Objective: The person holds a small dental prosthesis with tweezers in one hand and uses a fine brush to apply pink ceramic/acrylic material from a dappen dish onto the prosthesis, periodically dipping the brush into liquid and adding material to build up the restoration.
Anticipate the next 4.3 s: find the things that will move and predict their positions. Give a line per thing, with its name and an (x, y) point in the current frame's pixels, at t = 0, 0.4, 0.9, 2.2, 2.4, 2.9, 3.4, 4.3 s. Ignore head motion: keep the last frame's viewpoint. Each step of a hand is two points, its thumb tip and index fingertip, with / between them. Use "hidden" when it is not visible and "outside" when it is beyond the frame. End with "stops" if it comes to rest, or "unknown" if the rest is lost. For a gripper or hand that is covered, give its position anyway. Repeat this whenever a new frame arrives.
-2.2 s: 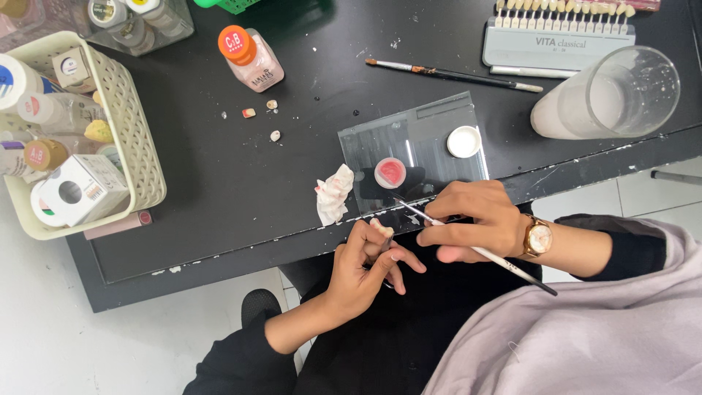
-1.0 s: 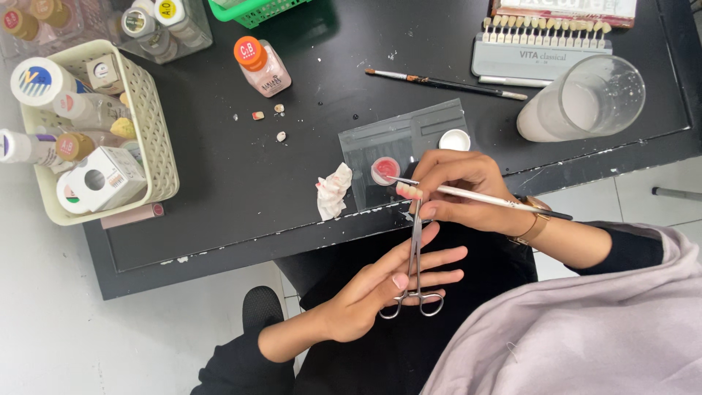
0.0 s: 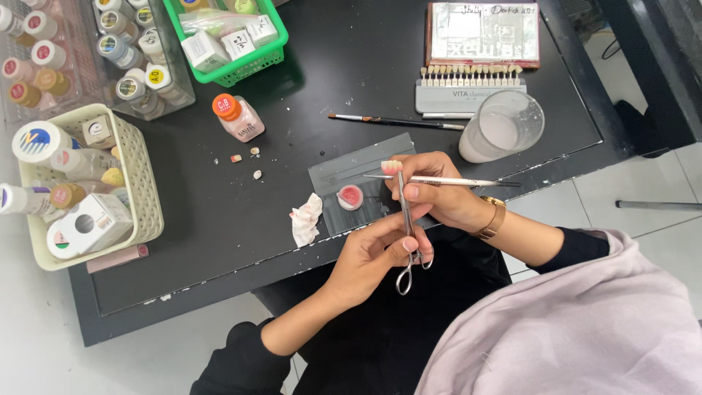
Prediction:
white-handled fine brush: (442, 180) (448, 201) (445, 223) (434, 220) (433, 223) (428, 238) (421, 239) (426, 231)
metal locking forceps: (408, 230) (393, 237) (393, 239) (387, 228) (384, 236) (390, 252) (387, 250) (377, 229)
small dental prosthesis: (391, 167) (378, 189) (368, 199) (346, 199) (343, 211) (351, 241) (347, 246) (348, 218)
left hand: (412, 242)/(428, 210) (401, 245)/(409, 235) (399, 243)/(402, 226) (397, 233)/(403, 213) (392, 239)/(398, 222) (397, 252)/(403, 240) (391, 250)/(398, 239) (390, 235)/(402, 221)
right hand: (407, 191)/(404, 196) (395, 215)/(389, 207) (387, 234)/(386, 213) (382, 231)/(376, 207) (382, 237)/(376, 214) (387, 258)/(377, 228) (381, 255)/(364, 227) (385, 240)/(376, 214)

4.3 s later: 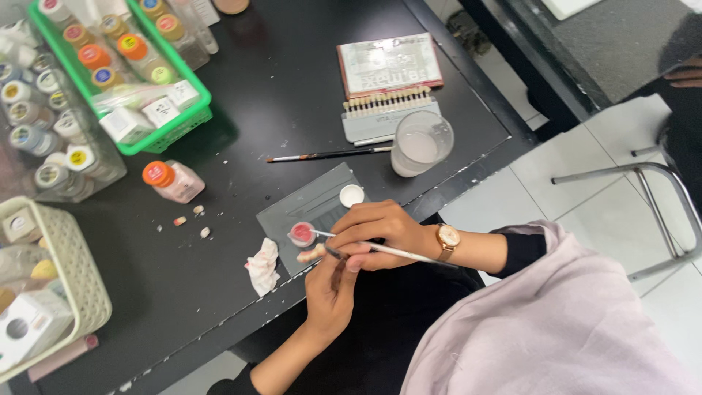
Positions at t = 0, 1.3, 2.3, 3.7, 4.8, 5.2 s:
white-handled fine brush: (386, 249) (400, 223) (478, 193) (476, 254) (416, 228) (410, 227)
metal locking forceps: (341, 258) (365, 258) (384, 270) (387, 273) (363, 244) (370, 242)
small dental prosthesis: (311, 253) (333, 223) (359, 219) (362, 226) (336, 217) (345, 210)
left hand: (355, 260)/(363, 244) (367, 260)/(375, 231) (383, 275)/(397, 241) (387, 274)/(399, 248) (359, 243)/(353, 210) (365, 240)/(362, 219)
right hand: (349, 267)/(336, 244) (363, 242)/(354, 241) (418, 193)/(420, 181) (400, 244)/(415, 234) (389, 212)/(378, 204) (381, 208)/(366, 218)

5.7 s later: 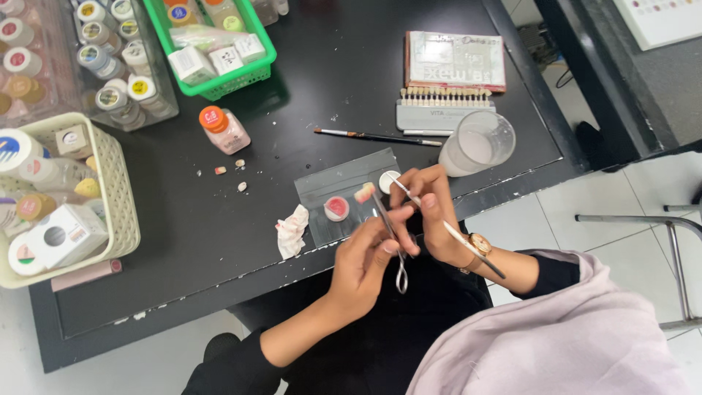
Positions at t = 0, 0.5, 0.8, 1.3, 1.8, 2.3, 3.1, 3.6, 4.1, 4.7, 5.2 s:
white-handled fine brush: (449, 228) (438, 226) (436, 225) (432, 224) (427, 221) (418, 220) (415, 215) (418, 215) (418, 216) (427, 218) (438, 219)
metal locking forceps: (393, 239) (394, 254) (392, 252) (393, 260) (395, 263) (385, 265) (386, 245) (383, 244) (381, 243) (363, 254) (339, 275)
small dental prosthesis: (364, 192) (369, 210) (365, 209) (369, 224) (376, 234) (359, 232) (353, 213) (342, 208) (337, 204) (320, 209) (305, 226)
left hand: (394, 243)/(406, 214) (398, 260)/(416, 235) (394, 258)/(410, 234) (395, 263)/(408, 238) (394, 263)/(399, 233) (386, 266)/(399, 245) (386, 245)/(396, 222) (383, 245)/(390, 224) (382, 245)/(390, 226) (362, 258)/(374, 235) (336, 280)/(354, 254)
right hand: (425, 198)/(413, 197) (403, 205)/(413, 198) (399, 206)/(409, 199) (393, 207)/(401, 199) (391, 207)/(396, 197) (381, 208)/(388, 201) (380, 203)/(387, 198) (382, 204)/(390, 197) (383, 205)/(390, 197) (390, 205)/(397, 197) (407, 208)/(410, 198)

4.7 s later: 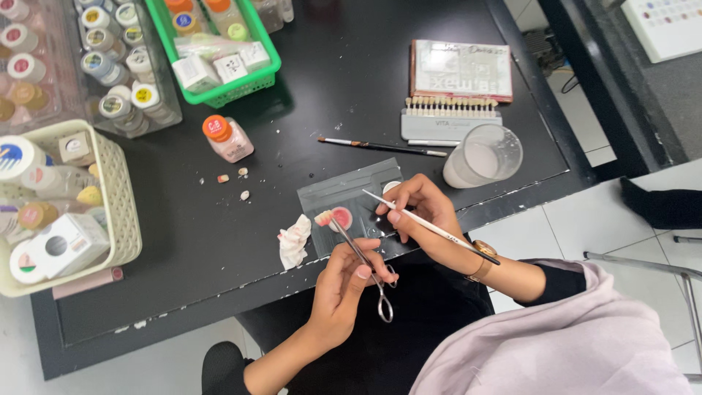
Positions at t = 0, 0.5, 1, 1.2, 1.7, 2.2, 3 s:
white-handled fine brush: (430, 227) (442, 229) (437, 244) (443, 247) (436, 263) (433, 269) (425, 266)
metal locking forceps: (365, 263) (341, 284) (347, 286) stops
small dental prosthesis: (322, 217) (307, 234) (323, 237) stops
left hand: (364, 267)/(377, 244) (338, 289)/(356, 262) (346, 291)/(362, 266) stops
right hand: (393, 214)/(400, 205) (410, 218)/(413, 207) (395, 239)/(394, 226) (389, 237)/(399, 224) (383, 249)/(397, 247) (379, 252)/(400, 254) (377, 251)/(393, 241)

